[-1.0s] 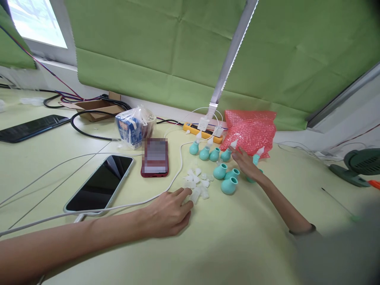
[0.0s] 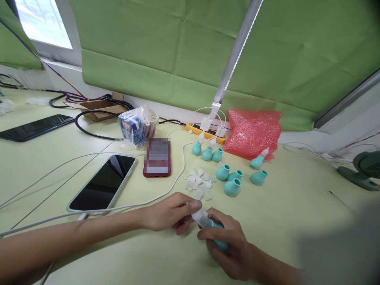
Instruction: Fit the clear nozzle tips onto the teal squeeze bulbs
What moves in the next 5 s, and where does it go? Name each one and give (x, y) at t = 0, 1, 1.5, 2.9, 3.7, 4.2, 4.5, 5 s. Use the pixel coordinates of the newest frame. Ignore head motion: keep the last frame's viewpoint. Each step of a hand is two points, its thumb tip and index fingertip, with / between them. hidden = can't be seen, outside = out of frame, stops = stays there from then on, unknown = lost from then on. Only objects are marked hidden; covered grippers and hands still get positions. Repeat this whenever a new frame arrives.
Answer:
teal squeeze bulb: (218, 236) (216, 215) (217, 218) (214, 222) (214, 227) (215, 263) (223, 205) (225, 192)
clear nozzle tip: (200, 217) (197, 206) hidden (197, 212) (196, 217) (191, 245) (193, 201) (196, 197)
left hand: (204, 203)/(189, 229) (198, 206)/(205, 203) (196, 204)/(196, 207) (194, 204)/(193, 208) (204, 217)/(192, 219) (207, 217)/(185, 244) (190, 207)/(192, 195) (191, 211)/(189, 212)
right hand: (213, 240)/(200, 243) (207, 216)/(206, 208) (208, 216)/(211, 212) (204, 221)/(210, 215) (201, 232)/(204, 221) (207, 270)/(206, 262) (217, 209)/(215, 197) (227, 190)/(234, 190)

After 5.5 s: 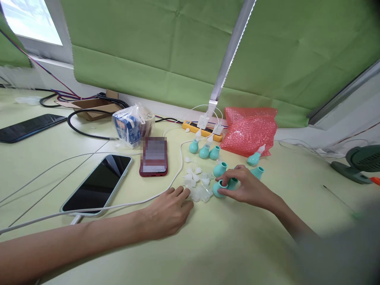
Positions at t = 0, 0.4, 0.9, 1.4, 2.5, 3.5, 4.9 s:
teal squeeze bulb: (254, 159) (254, 159) (252, 159) (263, 167) (209, 227) (209, 218) (207, 224)
clear nozzle tip: (261, 150) (261, 150) (258, 148) (260, 147) (191, 215) (198, 203) (190, 209)
left hand: (187, 212)/(188, 211) (187, 214)/(187, 212) (191, 213)/(188, 213) (196, 204)/(190, 202) (196, 190)/(202, 180) (191, 208)/(193, 208) (190, 189)/(199, 185)
right hand: (221, 189)/(224, 189) (232, 175)/(232, 170) (254, 156)/(251, 155) (252, 173)/(261, 172) (207, 238)/(204, 238) (204, 221)/(200, 222) (202, 227)/(199, 229)

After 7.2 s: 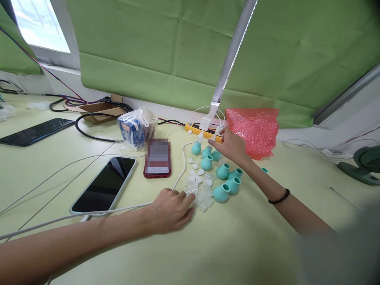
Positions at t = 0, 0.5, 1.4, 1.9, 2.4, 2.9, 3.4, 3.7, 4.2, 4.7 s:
teal squeeze bulb: (207, 152) (235, 133) (214, 235) (213, 243) (216, 227) (214, 224) (212, 224) (211, 223) (210, 227) (209, 229)
clear nozzle tip: (235, 136) (274, 127) (203, 224) (202, 235) (205, 219) (199, 209) (198, 212) (198, 213) (197, 215) (197, 217)
left hand: (193, 209)/(189, 205) (193, 209)/(192, 203) (209, 233)/(187, 223) (190, 191)/(198, 179) (199, 215)/(206, 206) (200, 213)/(205, 208) (194, 211)/(195, 211) (196, 210)/(192, 209) (192, 212)/(186, 218) (192, 212)/(186, 214)
right hand: (210, 141)/(219, 137) (257, 128)/(252, 125) (196, 231)/(217, 240) (202, 242)/(213, 245) (199, 225)/(202, 224) (204, 224)/(206, 212) (204, 220)/(204, 216) (203, 221)/(204, 218) (202, 222)/(202, 222) (201, 224)/(201, 225)

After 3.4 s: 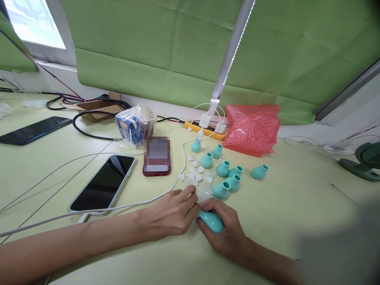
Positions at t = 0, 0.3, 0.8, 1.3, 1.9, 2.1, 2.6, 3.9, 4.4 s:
teal squeeze bulb: (212, 222) (211, 221) (210, 224) (209, 228) (211, 228) (210, 229) (209, 233) (216, 251) (270, 195)
clear nozzle tip: (197, 210) (197, 211) (196, 213) (196, 215) (197, 217) (193, 214) (193, 220) (194, 210) (190, 205)
left hand: (194, 209)/(195, 209) (195, 207)/(192, 207) (192, 210)/(186, 216) (191, 210)/(186, 212) (193, 213)/(194, 216) (199, 199)/(200, 203) (198, 183)/(204, 181) (199, 214)/(189, 209) (193, 212)/(185, 204)
right hand: (203, 218)/(204, 214) (202, 218)/(204, 216) (202, 220)/(202, 220) (200, 222)/(201, 223) (201, 223)/(202, 224) (201, 225)/(200, 224) (199, 231)/(199, 228) (209, 265)/(202, 244) (263, 196)/(262, 187)

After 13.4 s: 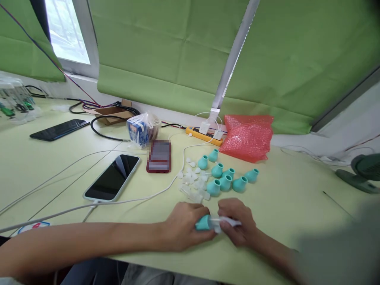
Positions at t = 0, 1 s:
teal squeeze bulb: (203, 224) (215, 167)
clear nozzle tip: (221, 224) (210, 189)
left hand: (215, 227)/(206, 221) (213, 213)/(211, 198)
right hand: (222, 220)/(221, 223) (208, 176)/(210, 175)

